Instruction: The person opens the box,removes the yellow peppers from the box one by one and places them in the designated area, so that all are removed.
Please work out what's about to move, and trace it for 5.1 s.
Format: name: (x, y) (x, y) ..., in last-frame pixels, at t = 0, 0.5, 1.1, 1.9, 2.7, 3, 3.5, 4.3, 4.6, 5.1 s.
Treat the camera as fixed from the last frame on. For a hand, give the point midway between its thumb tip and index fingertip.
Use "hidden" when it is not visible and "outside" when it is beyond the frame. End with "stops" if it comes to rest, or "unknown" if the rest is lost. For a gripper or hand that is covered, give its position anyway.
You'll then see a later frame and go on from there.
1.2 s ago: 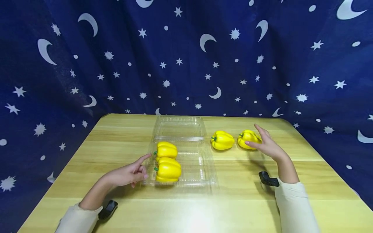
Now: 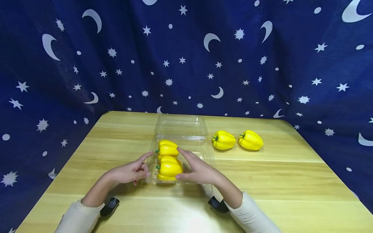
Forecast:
yellow bell pepper: (170, 168) (170, 168) (171, 170) (178, 164) (203, 150) (215, 149) (229, 150) (231, 153) (228, 156) (229, 156)
right hand: (181, 163) (177, 165) (176, 168) (183, 162) (208, 149) (220, 148) (236, 149) (237, 152) stops

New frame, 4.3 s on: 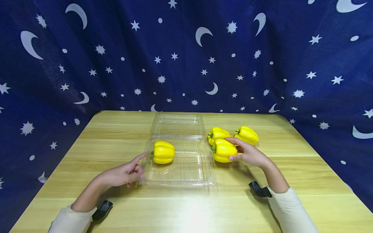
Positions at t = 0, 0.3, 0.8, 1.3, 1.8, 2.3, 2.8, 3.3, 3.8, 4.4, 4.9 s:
right hand: (231, 150) (229, 152) (230, 152) (230, 152) (233, 152) (235, 149) (225, 137) (196, 129) (173, 143) (169, 152) (168, 154)

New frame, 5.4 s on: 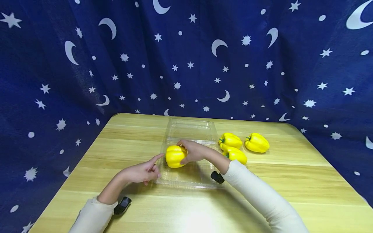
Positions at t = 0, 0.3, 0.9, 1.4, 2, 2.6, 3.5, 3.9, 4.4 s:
yellow bell pepper: (176, 157) (181, 156) (191, 147) (210, 144) (239, 146) (255, 148) (261, 156) (260, 158) (260, 159)
right hand: (182, 156) (185, 154) (198, 146) (218, 143) (249, 144) (265, 147) (272, 156) stops

